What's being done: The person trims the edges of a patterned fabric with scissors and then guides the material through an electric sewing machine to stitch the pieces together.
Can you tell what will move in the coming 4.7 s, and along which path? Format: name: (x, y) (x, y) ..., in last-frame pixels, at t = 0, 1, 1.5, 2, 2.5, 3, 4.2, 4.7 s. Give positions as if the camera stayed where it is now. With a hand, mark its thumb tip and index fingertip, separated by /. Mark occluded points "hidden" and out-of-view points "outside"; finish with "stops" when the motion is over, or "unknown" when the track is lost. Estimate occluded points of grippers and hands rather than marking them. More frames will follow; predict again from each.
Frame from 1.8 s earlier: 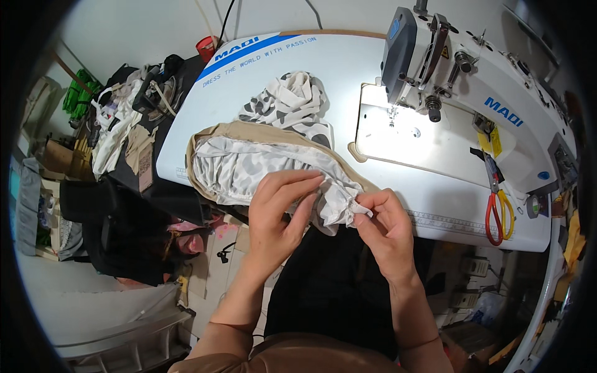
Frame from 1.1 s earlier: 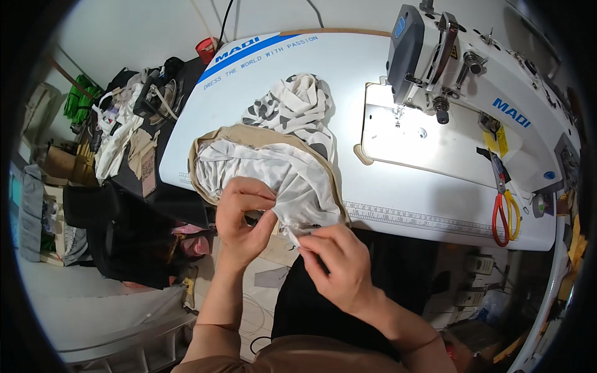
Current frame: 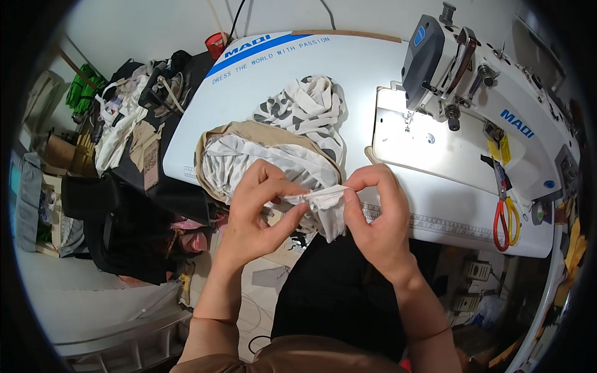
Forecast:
cow-print fabric garment with tan band: (280, 151) (281, 152) (272, 140) (325, 164) (322, 170) (321, 174) (290, 138) (290, 134)
left hand: (300, 208)/(301, 192) (287, 214)/(291, 204) (179, 109)/(178, 104) (384, 160)/(381, 151) (381, 152)/(373, 145) (380, 143)/(362, 131) (371, 161)/(387, 158) (380, 163)/(385, 153)
right hand: (349, 195)/(358, 188) (316, 229)/(315, 222) (135, 142)/(139, 104) (393, 200)/(402, 197) (414, 167)/(412, 157) (408, 174)/(391, 162) (410, 175)/(405, 163) (408, 185)/(400, 167)

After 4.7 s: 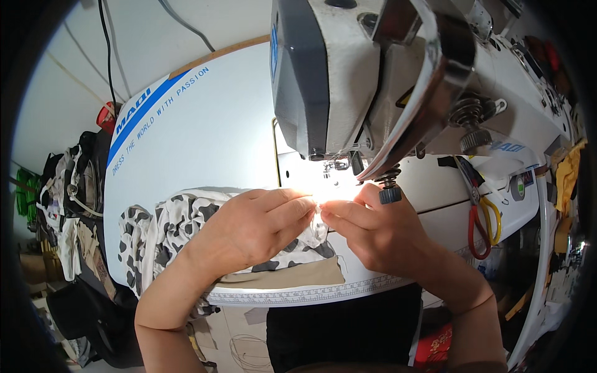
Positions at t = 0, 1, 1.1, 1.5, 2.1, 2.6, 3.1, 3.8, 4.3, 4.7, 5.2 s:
cow-print fabric garment with tan band: (191, 226) (193, 223) (193, 223) (193, 224) (197, 221) (202, 216) stops
left hand: (303, 223)/(306, 209) (299, 212)/(306, 197) (303, 213)/(315, 198) (303, 214)/(314, 201) (300, 206)/(314, 191) (304, 199)/(312, 192) (302, 196)/(310, 190) (317, 169)/(296, 162) (296, 244)/(289, 250) (310, 218)/(316, 195) (326, 136)/(317, 159)
right hand: (349, 230)/(332, 215) (350, 219)/(342, 202) (349, 218)/(343, 202) (354, 215)/(342, 199) (359, 205)/(357, 206) (353, 203)/(349, 195) (355, 199)/(351, 190) (350, 190)/(356, 188) (340, 221)/(325, 205) (330, 222)/(322, 214) (335, 219)/(331, 213)

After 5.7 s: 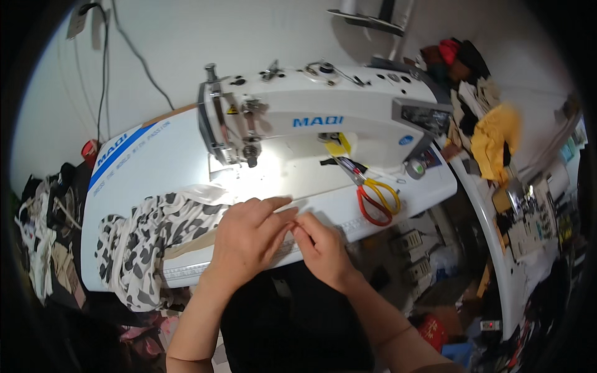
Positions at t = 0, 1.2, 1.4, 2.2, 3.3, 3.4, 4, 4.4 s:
scissors with red and yellow handles: (368, 189) (376, 190) (374, 213) (343, 237) (301, 175) stops
left hand: (280, 215)/(284, 207) (280, 238)/(277, 239) (278, 239)/(273, 240) (264, 240)/(258, 240) (238, 189)/(222, 191) (234, 188)/(230, 188) (240, 186)/(237, 180) (242, 184)/(238, 180)
right hand: (296, 227)/(294, 224) (390, 208)/(391, 201) (383, 227)/(391, 209) (338, 258)/(343, 248) (481, 100)/(474, 103) (481, 105)/(473, 108) (329, 196)/(321, 191) (293, 174)/(286, 168)

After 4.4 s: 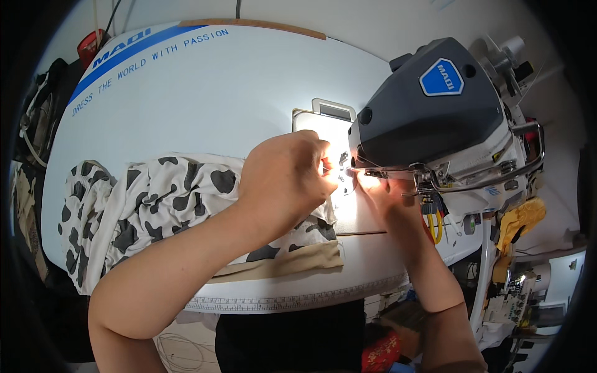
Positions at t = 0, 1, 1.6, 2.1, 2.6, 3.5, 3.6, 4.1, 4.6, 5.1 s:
right hand: (369, 177)/(362, 164) (353, 178)/(346, 169) (358, 182)/(352, 172) (350, 188)/(350, 154) (351, 186)/(348, 159) (345, 189)/(347, 157) (346, 188)/(344, 157) (341, 187)/(336, 158) (343, 188)/(349, 175) (336, 184)/(352, 178)

